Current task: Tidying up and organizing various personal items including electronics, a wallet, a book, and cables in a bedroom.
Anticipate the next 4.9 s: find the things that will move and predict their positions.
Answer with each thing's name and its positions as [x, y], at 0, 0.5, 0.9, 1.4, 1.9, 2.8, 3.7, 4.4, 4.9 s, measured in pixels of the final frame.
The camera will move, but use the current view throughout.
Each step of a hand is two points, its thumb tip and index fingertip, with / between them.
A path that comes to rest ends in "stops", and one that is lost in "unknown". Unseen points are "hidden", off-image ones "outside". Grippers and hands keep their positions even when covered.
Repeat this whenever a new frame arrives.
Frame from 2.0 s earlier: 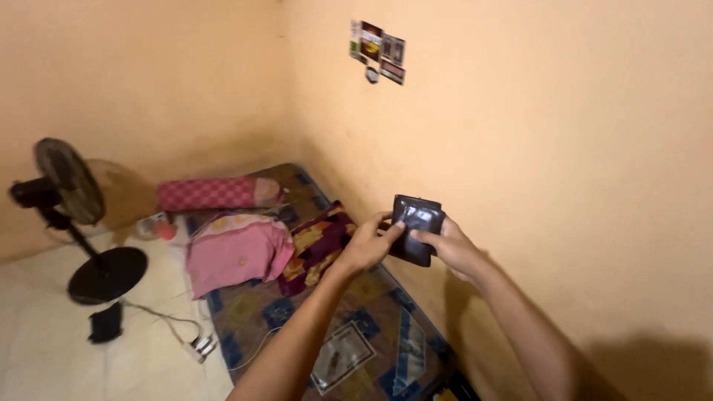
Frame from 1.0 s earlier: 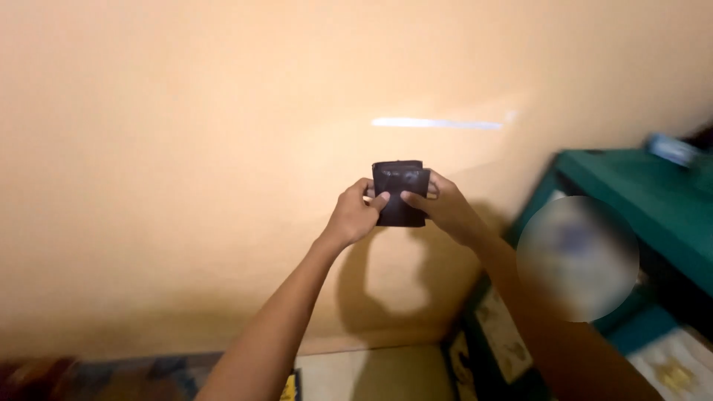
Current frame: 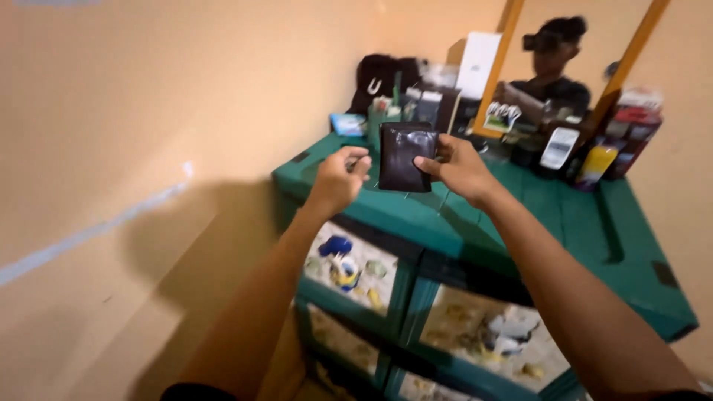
dark leather wallet: [407, 157] [436, 115] [470, 146] [452, 157] [439, 162] hidden hidden hidden hidden
left hand: [368, 158]/[366, 151] [426, 123]/[423, 118] [451, 144]/[450, 140] [442, 146]/[444, 144] [288, 129]/[292, 133] unknown
right hand: [418, 159]/[417, 145] [448, 121]/[450, 119] [480, 147]/[484, 140] [463, 148]/[484, 130] [292, 133]/[295, 127] unknown

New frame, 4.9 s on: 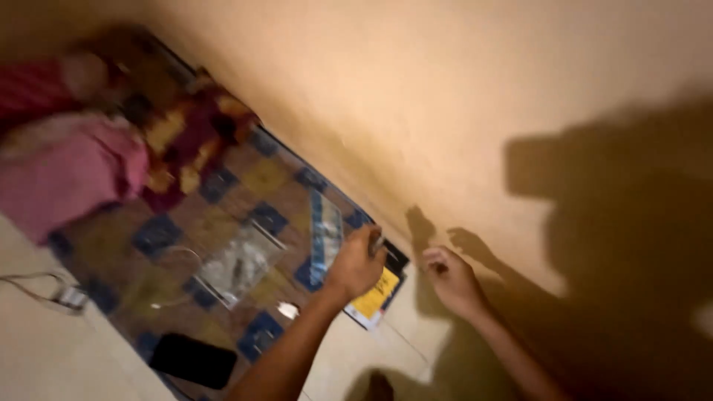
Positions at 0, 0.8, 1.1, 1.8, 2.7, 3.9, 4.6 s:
black rectangular box with lettering: [394, 256] [399, 262] [406, 267] [390, 288] [364, 231] [532, 304] hidden
left hand: [384, 253]/[379, 240] [394, 261]/[386, 241] [398, 260]/[388, 247] [377, 260]/[380, 261] [335, 170]/[328, 194] [573, 207]/[585, 300] unknown
right hand: [429, 267]/[425, 255] [402, 272]/[403, 272] [413, 275]/[419, 271] [413, 291]/[403, 288] [395, 216]/[402, 212] [618, 311]/[699, 266] unknown

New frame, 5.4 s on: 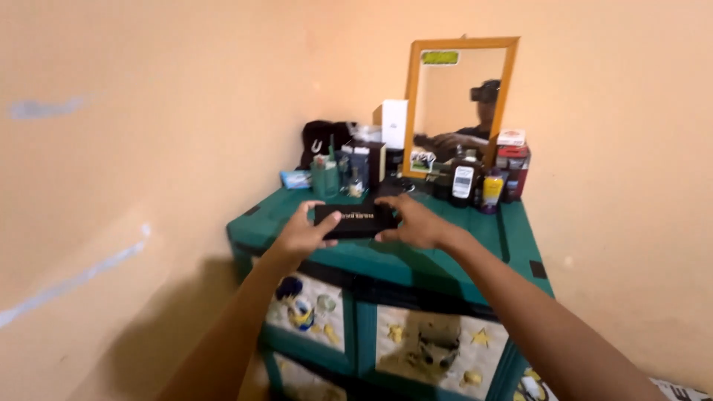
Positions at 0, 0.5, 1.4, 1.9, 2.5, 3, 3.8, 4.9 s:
black rectangular box with lettering: [355, 219] [363, 201] [331, 202] [326, 195] [318, 189] hidden hidden hidden
left hand: [337, 215]/[326, 207] [348, 221]/[336, 189] [315, 215]/[316, 193] [310, 208]/[305, 184] [245, 199]/[243, 201] outside unknown
right hand: [379, 242]/[378, 201] [381, 220]/[388, 190] [343, 218]/[353, 194] [334, 211]/[350, 190] [265, 195]/[264, 186] outside unknown

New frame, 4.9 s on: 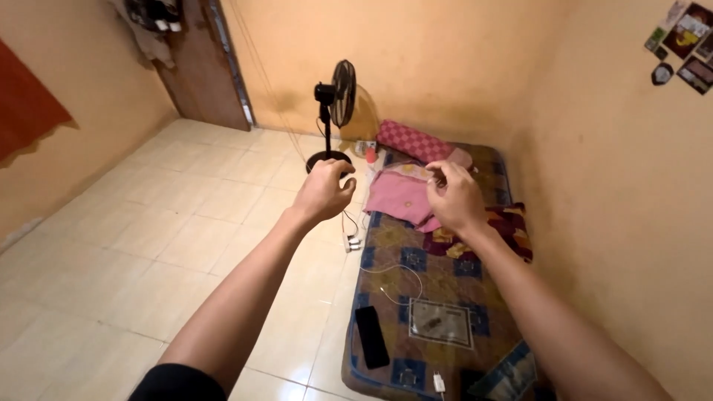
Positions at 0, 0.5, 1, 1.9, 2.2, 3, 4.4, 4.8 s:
flat black velvet cap: [372, 336] [372, 336] [378, 342] [385, 332] [387, 312] [373, 251] [401, 172] [381, 194]
left hand: [353, 180]/[351, 170] [391, 255]/[389, 242] [383, 347]/[372, 335] [381, 320]/[368, 321] [382, 303]/[383, 297] [364, 238]/[357, 231] [357, 159]/[377, 165] [356, 164]/[363, 178]
right hand: [432, 179]/[431, 167] [448, 267]/[448, 257] [401, 348]/[410, 338] [389, 343]/[397, 332] [379, 313]/[376, 292] [386, 205]/[397, 225] [367, 182]/[364, 152] [424, 148]/[424, 140]

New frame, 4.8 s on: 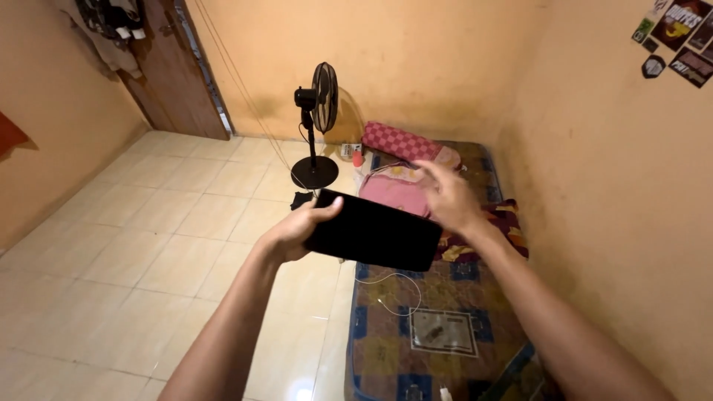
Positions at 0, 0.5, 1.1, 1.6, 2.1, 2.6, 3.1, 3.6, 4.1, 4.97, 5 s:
flat black velvet cap: [373, 232] [418, 168] [423, 193] [394, 210] [405, 210] [523, 214] outside hidden hidden hidden hidden
left hand: [341, 195]/[351, 208] [411, 188]/[406, 158] [367, 201]/[368, 202] [374, 193]/[368, 183] [365, 187]/[362, 184] [481, 180]/[477, 177] outside unknown
right hand: [418, 174]/[416, 161] [410, 141]/[377, 161] [458, 145]/[435, 153] [381, 199]/[381, 166] [457, 202]/[445, 198] [611, 208]/[610, 212] outside unknown

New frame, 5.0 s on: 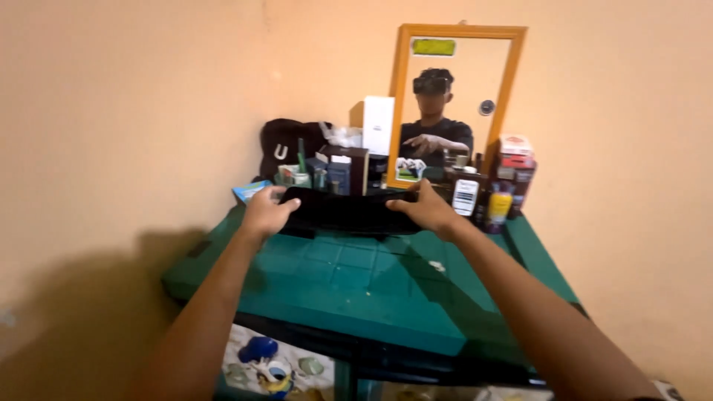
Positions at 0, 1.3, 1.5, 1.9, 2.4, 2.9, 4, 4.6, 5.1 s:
flat black velvet cap: [346, 212] [249, 259] [249, 259] [249, 259] hidden hidden hidden hidden hidden
left hand: [297, 203]/[282, 192] [244, 215]/[227, 200] [197, 220]/[183, 205] outside unknown
right hand: [389, 206]/[409, 191] [307, 232]/[325, 203] [229, 250]/[240, 227] outside unknown

